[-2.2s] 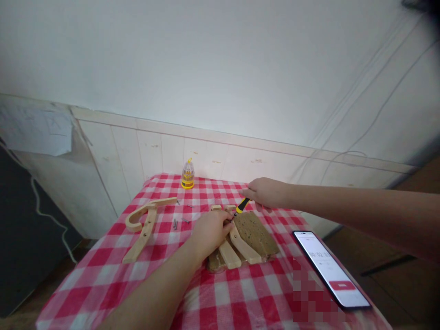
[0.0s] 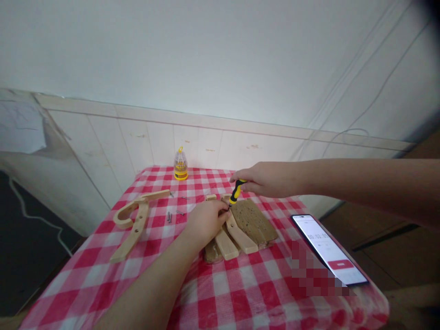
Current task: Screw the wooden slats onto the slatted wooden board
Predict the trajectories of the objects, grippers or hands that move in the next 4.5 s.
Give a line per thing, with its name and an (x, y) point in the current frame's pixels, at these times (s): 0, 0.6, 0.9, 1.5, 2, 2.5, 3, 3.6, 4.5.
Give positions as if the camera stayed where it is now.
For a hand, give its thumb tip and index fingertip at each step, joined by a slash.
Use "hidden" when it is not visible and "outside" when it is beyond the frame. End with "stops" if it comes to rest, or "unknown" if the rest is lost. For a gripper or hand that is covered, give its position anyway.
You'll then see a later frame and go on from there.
right hand: (240, 188)/(234, 186) (240, 189)/(247, 191) (234, 183)/(235, 184) (232, 178)/(239, 187) (233, 178)/(236, 180) (235, 180)/(242, 184) (233, 175)/(243, 182) (234, 180)/(237, 186) (235, 177)/(242, 185)

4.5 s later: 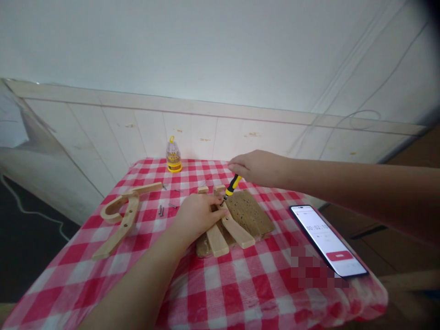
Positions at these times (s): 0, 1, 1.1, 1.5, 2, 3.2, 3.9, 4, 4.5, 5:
right hand: (228, 168)/(236, 176) (219, 166)/(237, 174) (222, 170)/(230, 171) (222, 172)/(241, 181) (220, 174)/(243, 180) (217, 170)/(236, 178) (220, 171)/(235, 177) (225, 181)/(224, 171) (217, 170)/(240, 178) (243, 188)/(234, 189)

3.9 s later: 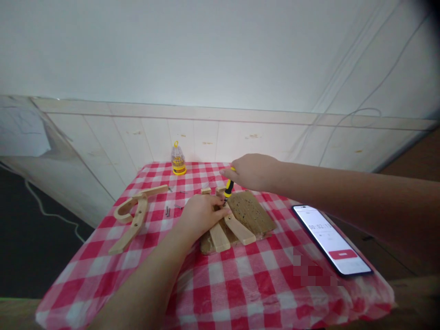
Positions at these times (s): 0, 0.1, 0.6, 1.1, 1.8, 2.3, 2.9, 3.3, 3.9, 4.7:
yellow and black screwdriver: (230, 186) (233, 190) (229, 187) (235, 192) (245, 158) (248, 184) (239, 190) (241, 189) (242, 188) (247, 185)
curved wooden slat: (235, 225) (237, 225) (236, 224) (238, 226) (228, 220) (226, 218) (221, 221) (223, 222) (225, 223) (226, 223)
left hand: (229, 210)/(225, 207) (229, 211)/(224, 208) (229, 211)/(224, 208) (230, 212)/(225, 208) (222, 201)/(219, 212) (215, 207)/(211, 218) (221, 218)/(224, 211) (220, 218)/(231, 215) (222, 217)/(226, 214) (179, 176)/(188, 183)
right hand: (220, 173)/(236, 178) (226, 182)/(225, 172) (218, 172)/(240, 179) (243, 189)/(234, 190) (265, 157)/(258, 169) (248, 185)/(249, 185) (240, 192)/(244, 194) (240, 189)/(245, 201) (241, 187)/(245, 202) (247, 185)/(249, 195)

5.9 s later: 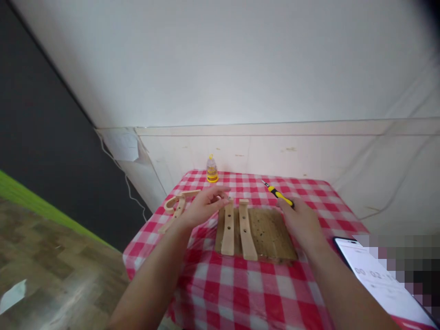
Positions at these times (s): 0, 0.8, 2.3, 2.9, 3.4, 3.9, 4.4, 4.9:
yellow and black screwdriver: (278, 194) (268, 198) (261, 210) (259, 209) (252, 211) (247, 207) (245, 207) (248, 210)
small metal screw: (229, 197) (245, 222) (246, 225) (247, 225) (247, 227) (247, 225) hidden hidden
left hand: (227, 199)/(229, 191) (246, 225)/(246, 225) (243, 228)/(243, 230) (243, 227)/(245, 229) (244, 229)/(247, 229) (245, 227)/(246, 228) (246, 230)/(251, 232) (247, 229)/(251, 230)
right hand: (278, 198)/(278, 202) (270, 199)/(268, 199) (260, 211)/(260, 210) (258, 208)/(257, 207) (246, 213)/(251, 213) (243, 195)/(248, 201) (234, 195)/(253, 198) (242, 199)/(262, 204)

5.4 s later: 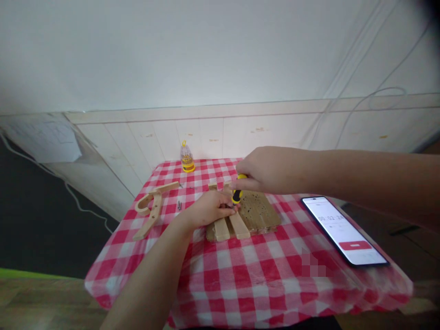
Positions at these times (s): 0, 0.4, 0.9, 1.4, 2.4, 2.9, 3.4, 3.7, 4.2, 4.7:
left hand: (235, 212)/(239, 213) (235, 213)/(239, 213) (235, 212)/(239, 212) (236, 212)/(238, 213) (236, 212)/(238, 213) (235, 211)/(239, 213) (231, 212)/(238, 213) (227, 214)/(236, 215) (227, 216)/(238, 213) (231, 213)/(238, 213)
right hand: (232, 182)/(248, 185) (231, 183)/(230, 184) (230, 191)/(227, 191) (236, 186)/(237, 187) (227, 183)/(250, 182) (224, 178)/(242, 176) (238, 188)/(232, 189) (240, 185)/(234, 187) (230, 180)/(243, 184) (230, 183)/(249, 188)

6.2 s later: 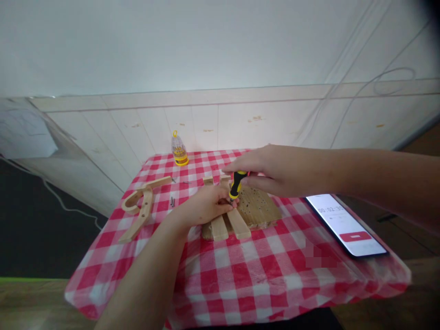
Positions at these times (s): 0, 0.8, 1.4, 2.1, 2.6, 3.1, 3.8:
yellow and black screwdriver: (236, 185) (236, 186) (235, 189) (231, 241) (251, 236) (257, 255) (246, 186)
curved wooden slat: (236, 219) (236, 219) (236, 220) (226, 185) (233, 216) (234, 211) (236, 217)
right hand: (237, 182)/(234, 185) (230, 177)/(234, 177) (243, 179)/(243, 181) (233, 235)/(226, 237) (262, 239)/(259, 238) (263, 228)/(239, 228) (242, 190)/(242, 194)

